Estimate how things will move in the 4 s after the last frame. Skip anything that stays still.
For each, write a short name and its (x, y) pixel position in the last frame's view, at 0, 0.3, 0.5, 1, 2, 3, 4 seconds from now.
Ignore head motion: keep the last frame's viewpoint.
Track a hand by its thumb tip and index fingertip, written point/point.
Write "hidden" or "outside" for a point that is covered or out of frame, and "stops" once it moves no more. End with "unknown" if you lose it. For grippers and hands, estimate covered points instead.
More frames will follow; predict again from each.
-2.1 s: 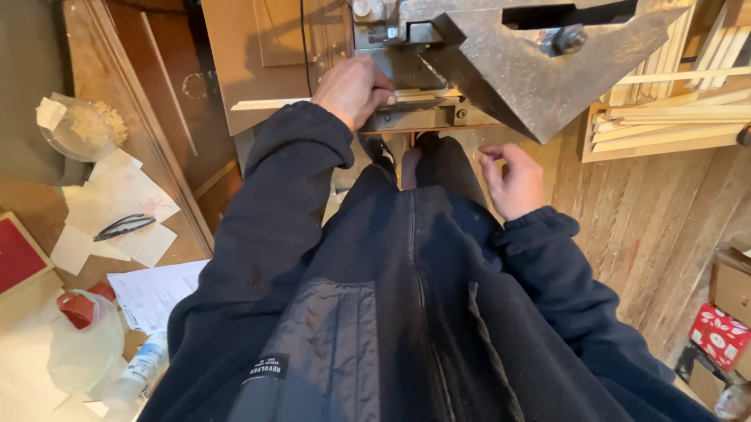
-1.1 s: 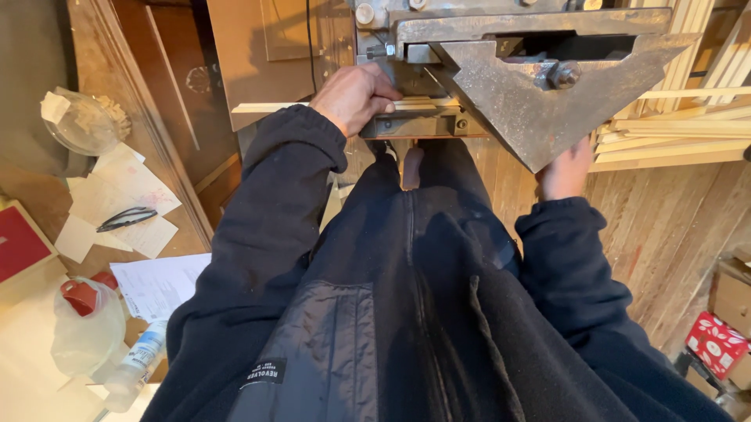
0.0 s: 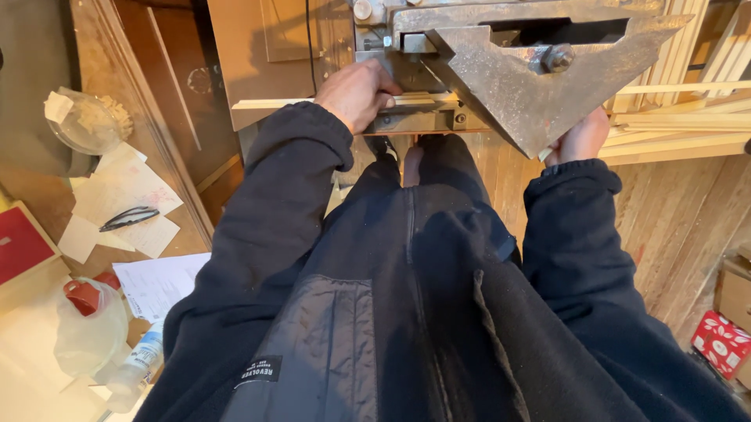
long thin pale wooden strip: (432, 98) (432, 96) (433, 95) (444, 99) (386, 102) (457, 96) (435, 96)
left hand: (389, 100)/(395, 92) (388, 92)/(397, 89) (390, 92)/(398, 86) (380, 98)/(384, 88) (256, 105)/(247, 92) (390, 89)/(391, 83) (392, 101)/(392, 91)
right hand: (591, 91)/(570, 93) (578, 123)/(570, 127) (431, 171)/(449, 135) (392, 140)/(397, 97) (396, 139)/(405, 93) (403, 142)/(412, 92) (576, 90)/(569, 106)

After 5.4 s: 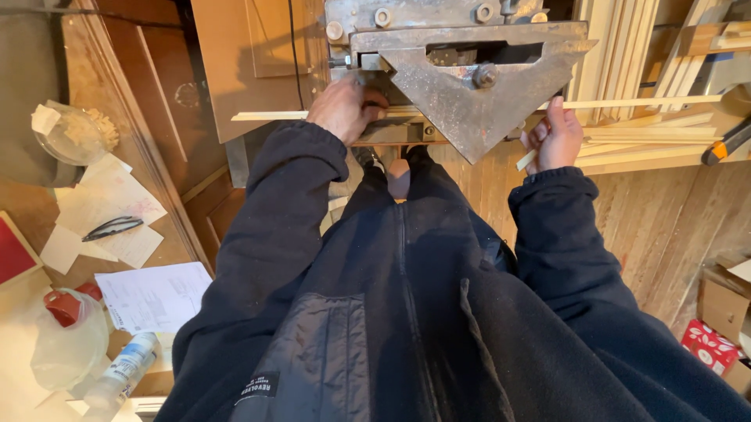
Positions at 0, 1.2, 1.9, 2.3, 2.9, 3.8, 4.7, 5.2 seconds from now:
long thin pale wooden strip: (406, 111) (396, 112) (390, 113) (393, 113) (394, 112) (389, 111) (388, 110) (396, 109)
right hand: (561, 99)/(548, 111) (494, 226)/(492, 238) (516, 114)/(522, 109) (495, 106)/(491, 85) (492, 107)/(489, 87) (489, 115)/(487, 90) (473, 114)/(475, 95) (474, 104)/(487, 86)

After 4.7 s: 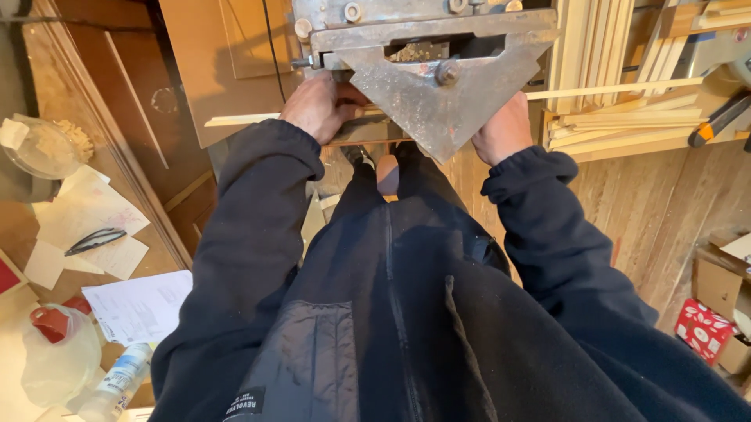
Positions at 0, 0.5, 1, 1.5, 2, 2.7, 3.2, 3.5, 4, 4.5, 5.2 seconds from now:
long thin pale wooden strip: (373, 110) (382, 109) (384, 109) (378, 109) (367, 108) (457, 97) (466, 96) (464, 97) (555, 86) (551, 84) (373, 109)
left hand: (357, 111)/(358, 100) (357, 111)/(355, 104) (356, 111)/(355, 101) (356, 108)/(357, 98) (357, 105)/(358, 98) (354, 107)/(353, 97) (357, 108)/(352, 94) (352, 110)/(347, 91) (348, 112)/(342, 97) (362, 108)/(362, 97) (363, 106)/(363, 97)
right hand: (460, 110)/(460, 90) (459, 100)/(473, 81) (458, 110)/(462, 86) (470, 104)/(466, 83) (463, 106)/(466, 94) (461, 105)/(474, 93) (465, 103)/(477, 88) (469, 103)/(481, 90) (468, 106)/(483, 91) (475, 108)/(478, 92) (475, 109)/(476, 93)

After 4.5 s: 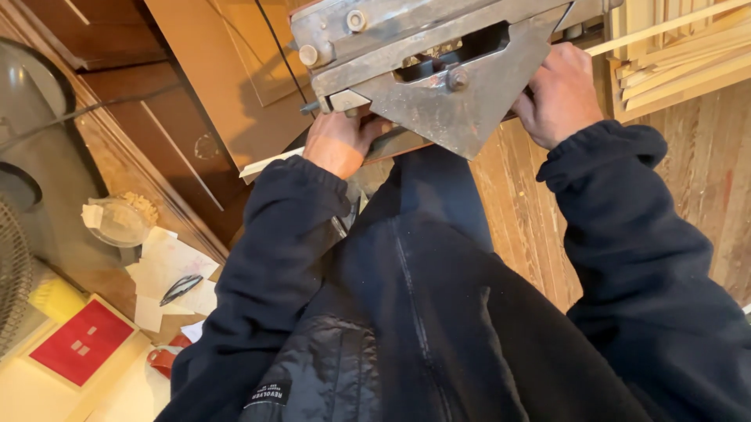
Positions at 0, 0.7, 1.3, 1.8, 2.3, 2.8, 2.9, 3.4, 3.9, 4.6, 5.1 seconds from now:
long thin pale wooden strip: (601, 48) (396, 122) (397, 122) (397, 122) (397, 120) (400, 120) (401, 119) (402, 119) (403, 119) (602, 52) (396, 127)

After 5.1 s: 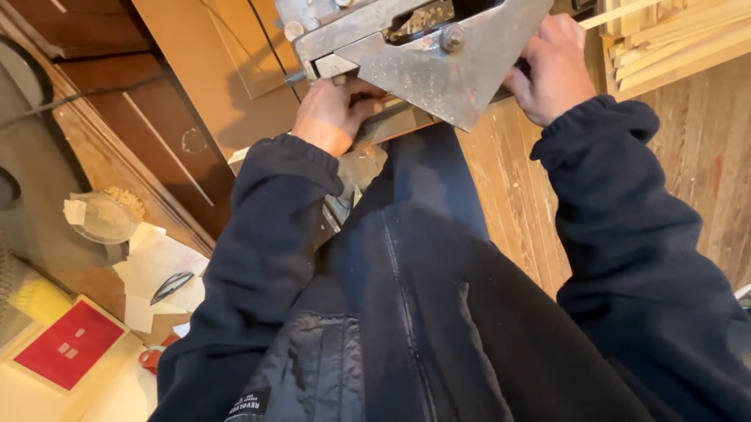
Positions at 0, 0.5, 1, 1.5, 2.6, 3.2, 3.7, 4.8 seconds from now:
long thin pale wooden strip: (392, 102) (398, 97) (400, 96) (401, 97) (403, 96) (404, 98) stops

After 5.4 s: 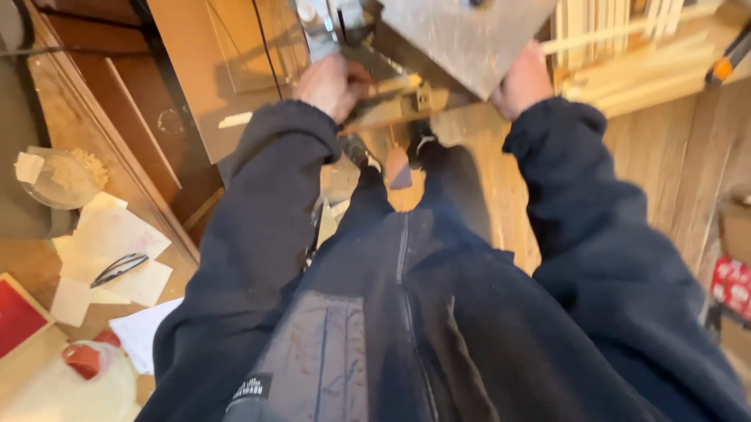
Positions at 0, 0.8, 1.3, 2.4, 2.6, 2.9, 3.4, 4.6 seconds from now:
long thin pale wooden strip: (401, 84) (397, 87) (400, 84) (400, 85) (397, 83) (388, 88) (560, 46) (399, 85)
left hand: (366, 83)/(364, 77) (375, 93)/(355, 83) (378, 92)/(350, 85) (372, 90)/(366, 82) (372, 89)/(360, 77) (371, 91)/(370, 81) stops
right hand: (477, 71)/(475, 51) (411, 102)/(412, 69) (411, 93)/(416, 74) (413, 104)/(420, 71) (455, 98)/(449, 75) (460, 78)/(467, 52) (470, 66)/(480, 41) (483, 66)/(497, 34)

